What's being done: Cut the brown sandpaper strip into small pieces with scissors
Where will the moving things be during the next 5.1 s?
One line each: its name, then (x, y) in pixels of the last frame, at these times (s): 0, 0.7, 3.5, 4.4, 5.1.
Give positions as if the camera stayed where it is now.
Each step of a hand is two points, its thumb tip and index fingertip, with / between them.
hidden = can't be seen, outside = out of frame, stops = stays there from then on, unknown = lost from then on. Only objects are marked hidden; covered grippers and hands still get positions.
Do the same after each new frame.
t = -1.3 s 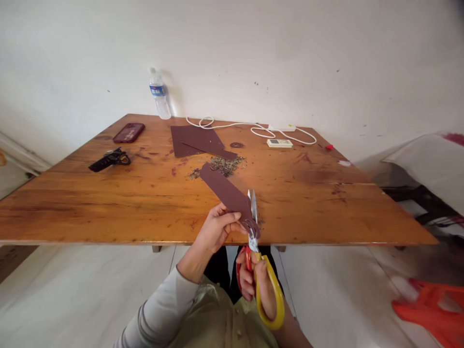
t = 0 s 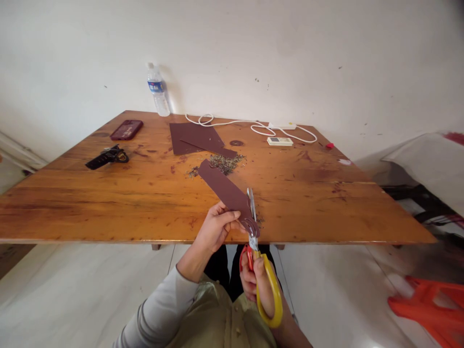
right hand: (258, 255)/(242, 264) (258, 256)/(235, 258) (252, 260)/(234, 262) (256, 260)/(234, 256) unknown

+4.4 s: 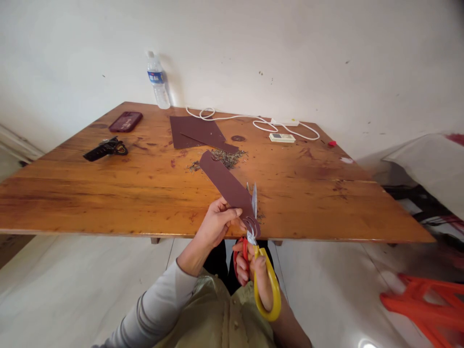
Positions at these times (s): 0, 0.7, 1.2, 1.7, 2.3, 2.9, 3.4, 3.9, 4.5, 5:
scissors with red and yellow handles: (254, 248) (254, 248) (254, 248) (253, 249) (255, 248) (254, 248) (256, 249) (255, 247) (259, 239) (285, 222)
brown sandpaper strip: (228, 187) (227, 186) (228, 188) (226, 184) (228, 187) (228, 188) (231, 189) (231, 190) (232, 184) (225, 177)
left hand: (247, 211)/(242, 210) (248, 212)/(240, 210) (247, 211)/(241, 210) (243, 211)/(238, 208) (248, 213)/(242, 213) (248, 211)/(241, 211) (250, 217)/(242, 217) (250, 216)/(242, 215) (245, 204)/(240, 204) (240, 193)/(236, 199)

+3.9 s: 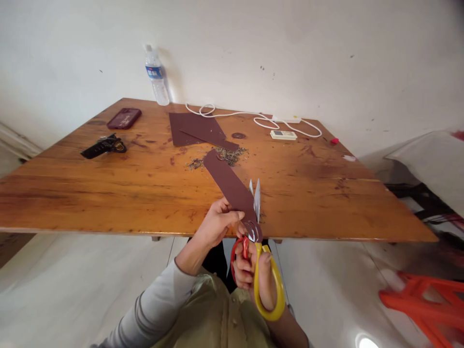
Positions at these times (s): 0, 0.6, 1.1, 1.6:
scissors with red and yellow handles: (255, 246) (260, 238) (286, 221) (309, 232)
brown sandpaper strip: (231, 189) (232, 182) (225, 176) (269, 222)
left hand: (250, 215)/(243, 213) (245, 202)/(240, 203) (240, 192)/(237, 198) (237, 232)/(236, 243)
right hand: (269, 250)/(237, 254) (271, 239)/(241, 253) (303, 229)/(264, 240) (301, 229)/(281, 259)

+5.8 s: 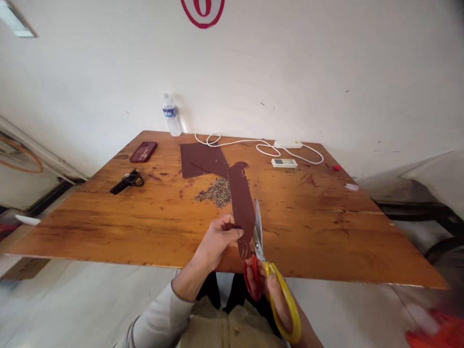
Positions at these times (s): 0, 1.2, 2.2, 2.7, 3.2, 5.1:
left hand: (249, 231)/(238, 232) (239, 233)/(229, 233) (246, 237)/(235, 237) (254, 243)/(252, 241) unknown
right hand: (261, 265)/(246, 264) (270, 268)/(247, 259) (282, 270)/(250, 276) (280, 269)/(250, 277) (279, 268)/(249, 279) (273, 275)/(248, 283)

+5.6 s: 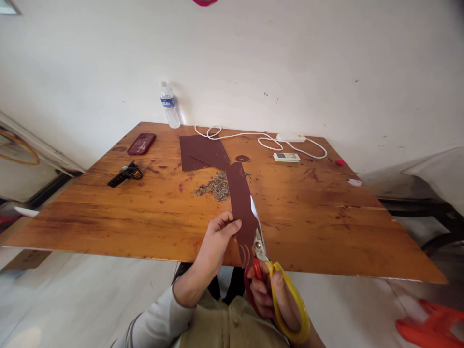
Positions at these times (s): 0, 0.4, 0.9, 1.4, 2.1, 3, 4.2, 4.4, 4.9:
brown sandpaper strip: (241, 207) (242, 211) (243, 211) (231, 201) (230, 199) (231, 205) (230, 207) (228, 205) (223, 202)
left hand: (244, 221)/(234, 231) (253, 227)/(249, 231) (249, 219)/(239, 228) (231, 207)/(222, 216) (233, 208)/(225, 215) (232, 214)/(226, 221) (234, 212)/(228, 220) (234, 212)/(225, 220) (232, 214)/(220, 225)
right hand: (275, 268)/(250, 278) (274, 266)/(250, 279) (273, 265)/(247, 274) (273, 278)/(243, 278) (270, 271)/(245, 273) (264, 273)/(261, 268) (280, 268)/(259, 266) (275, 264)/(248, 268) (277, 264)/(241, 280)

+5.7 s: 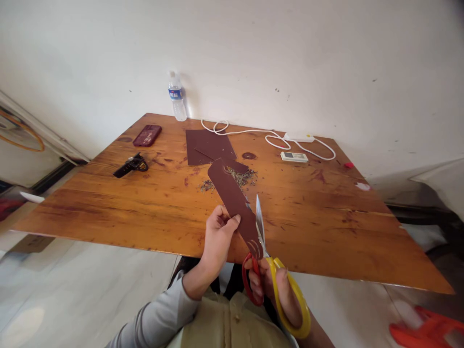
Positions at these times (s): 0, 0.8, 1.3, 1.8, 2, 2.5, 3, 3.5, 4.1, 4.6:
scissors with red and yellow handles: (266, 257) (275, 261) (281, 266) (283, 269) (283, 270) (281, 274) (271, 271) (268, 269) (266, 268) hidden
brown sandpaper strip: (233, 199) (238, 205) (243, 208) (247, 212) (247, 213) (250, 212) (248, 206) (240, 204) (237, 203) (241, 205)
left hand: (242, 214)/(231, 224) (243, 215)/(232, 222) (242, 220)/(234, 223) (244, 221)/(236, 224) (244, 220)/(236, 222) (244, 218)/(237, 222) (246, 215)/(238, 216) (243, 214)/(231, 215) (242, 213)/(230, 214) (246, 217)/(234, 218)
right hand: (282, 265)/(245, 270) (293, 270)/(264, 280) (298, 271)/(279, 292) (296, 261)/(288, 298) (299, 265)/(299, 308) (289, 279)/(275, 294) (284, 280)/(262, 293) (282, 280)/(251, 284) (278, 277)/(248, 282) unknown

